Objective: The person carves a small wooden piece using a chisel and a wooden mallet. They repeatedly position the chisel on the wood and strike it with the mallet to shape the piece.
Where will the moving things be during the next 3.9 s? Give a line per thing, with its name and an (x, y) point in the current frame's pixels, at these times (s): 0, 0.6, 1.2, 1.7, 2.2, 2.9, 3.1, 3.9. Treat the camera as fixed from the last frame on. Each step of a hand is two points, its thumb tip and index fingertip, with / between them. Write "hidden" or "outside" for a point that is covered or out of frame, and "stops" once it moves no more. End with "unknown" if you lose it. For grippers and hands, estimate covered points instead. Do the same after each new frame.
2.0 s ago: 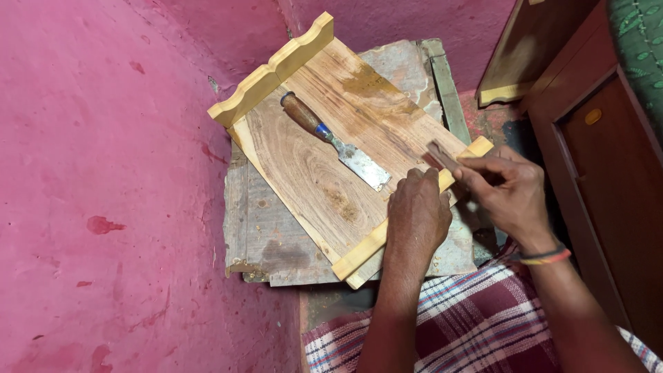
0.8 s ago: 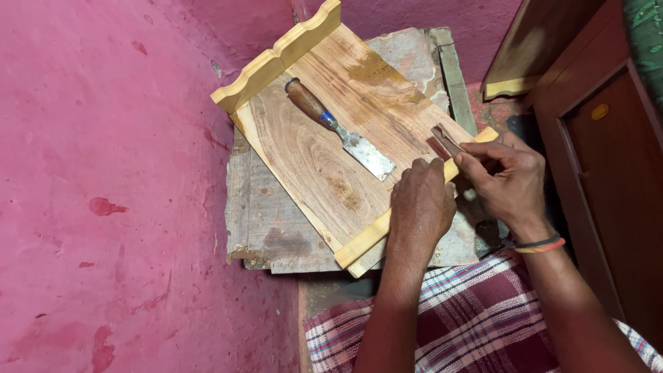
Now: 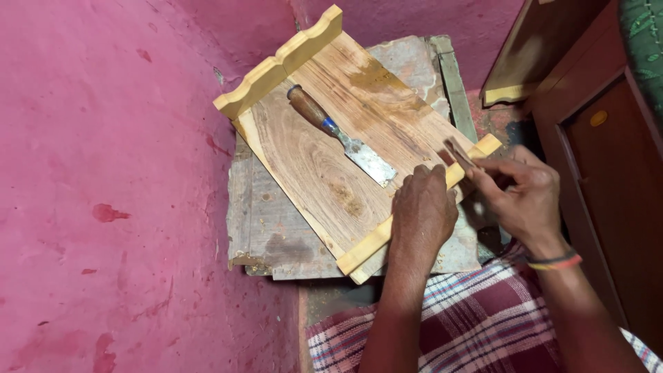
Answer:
folded piece of sandpaper: (461, 156) (463, 148) (559, 117) (538, 125) (481, 152) (472, 149) (466, 145) (463, 154)
left hand: (454, 196)/(440, 176) (456, 197)/(441, 175) (463, 202)/(460, 158) (464, 200)/(464, 171) (460, 198)/(441, 162) (447, 192)/(438, 170) stops
right hand: (474, 171)/(478, 159) (477, 164)/(484, 154) (568, 132)/(557, 130) (557, 135)/(540, 127) (491, 159)/(498, 150) (480, 156)/(490, 151) (476, 158)/(485, 149) (471, 162)/(480, 151)

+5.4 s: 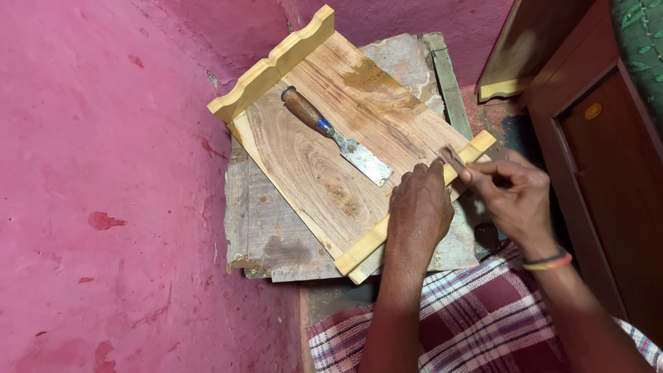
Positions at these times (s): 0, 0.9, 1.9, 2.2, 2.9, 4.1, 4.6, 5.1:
folded piece of sandpaper: (456, 164) (458, 149) (456, 147) (457, 160) (460, 146) (465, 143) (466, 158) (463, 171)
right hand: (468, 173)/(472, 165) (469, 164)/(472, 153) (469, 160)/(471, 152) (470, 168)/(471, 160) (474, 160)/(476, 152) (476, 154)/(480, 144) (479, 170)/(480, 159) (477, 177)/(476, 167)

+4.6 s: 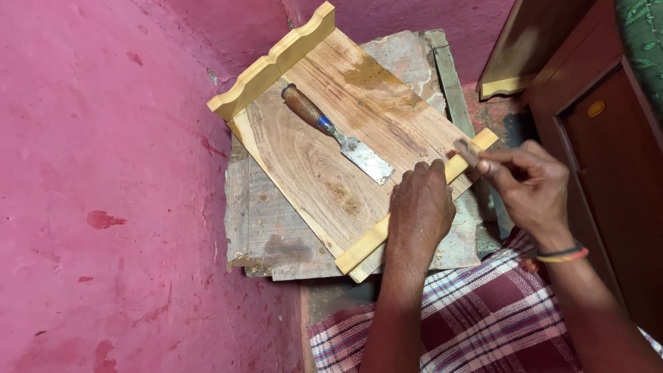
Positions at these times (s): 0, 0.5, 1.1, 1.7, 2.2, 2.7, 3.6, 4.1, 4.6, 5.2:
folded piece of sandpaper: (468, 154) (465, 168) (465, 148) (463, 138) (468, 144) (465, 158) (464, 169) (465, 133) (506, 127) (473, 149)
left hand: (444, 191)/(436, 169) (443, 189)/(437, 166) (444, 189)/(436, 169) (445, 189)/(435, 169) (443, 191)/(437, 171) (444, 190)/(436, 165) (445, 191)/(437, 167) (444, 191)/(435, 168) (445, 190)/(435, 172) (457, 185)/(445, 158)
right hand: (481, 167)/(482, 156) (479, 174)/(478, 164) (479, 161)/(481, 152) (475, 150)/(480, 140) (480, 158)/(483, 147) (479, 168)/(479, 160) (479, 176)/(480, 167) (477, 147)/(482, 139) (510, 148)/(515, 138) (482, 159)/(488, 141)

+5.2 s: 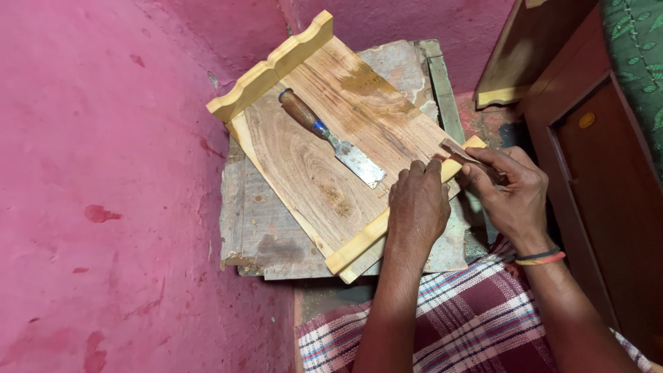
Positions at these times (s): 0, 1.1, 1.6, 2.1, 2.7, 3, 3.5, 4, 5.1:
wooden board with two scalloped legs: (341, 145) (348, 166) (344, 162) (332, 159) (317, 162) (314, 166) (312, 170) (305, 169) (312, 153)
folded piece of sandpaper: (461, 155) (476, 154) (442, 155) (442, 143) (435, 160) (431, 168) (431, 173) (405, 224) (415, 200)
left hand: (446, 191)/(435, 164) (433, 213)/(423, 189) (364, 254)/(357, 235) (357, 247)/(345, 231) (330, 249)/(321, 231) (314, 251)/(306, 231) (310, 254)/(301, 231) (401, 226)/(390, 220) (422, 211)/(402, 193)
right hand: (469, 165)/(476, 149) (486, 163)/(488, 161) (453, 160)/(445, 164) (450, 151)/(441, 155) (443, 170)/(438, 176) (441, 180)/(434, 183) (442, 180)/(442, 175) (421, 229)/(409, 216) (422, 165)/(410, 161)

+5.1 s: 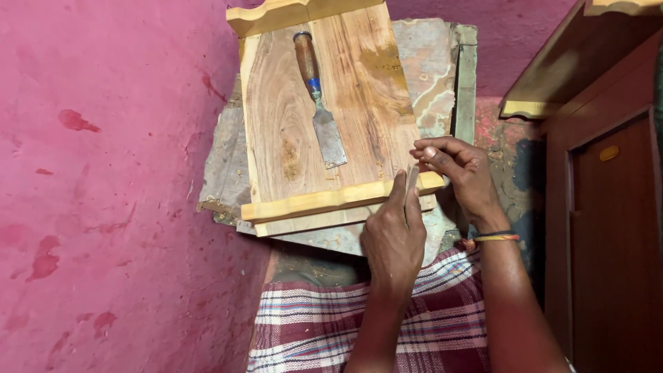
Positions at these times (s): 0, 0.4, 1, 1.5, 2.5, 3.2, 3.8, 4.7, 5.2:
wooden board with two scalloped legs: (329, 112) (336, 113) (347, 112) (347, 105) stops
left hand: (414, 193)/(402, 172) (414, 190)/(405, 176) (424, 183)/(417, 177) (424, 173)/(416, 180) (425, 173)/(415, 184) (424, 173)/(417, 181) stops
right hand: (429, 152)/(419, 146) (430, 150)/(422, 146) (437, 146)/(431, 144) (436, 146)/(431, 143) (436, 148)/(430, 143) (436, 148)/(431, 143) (440, 148)/(439, 142) stops

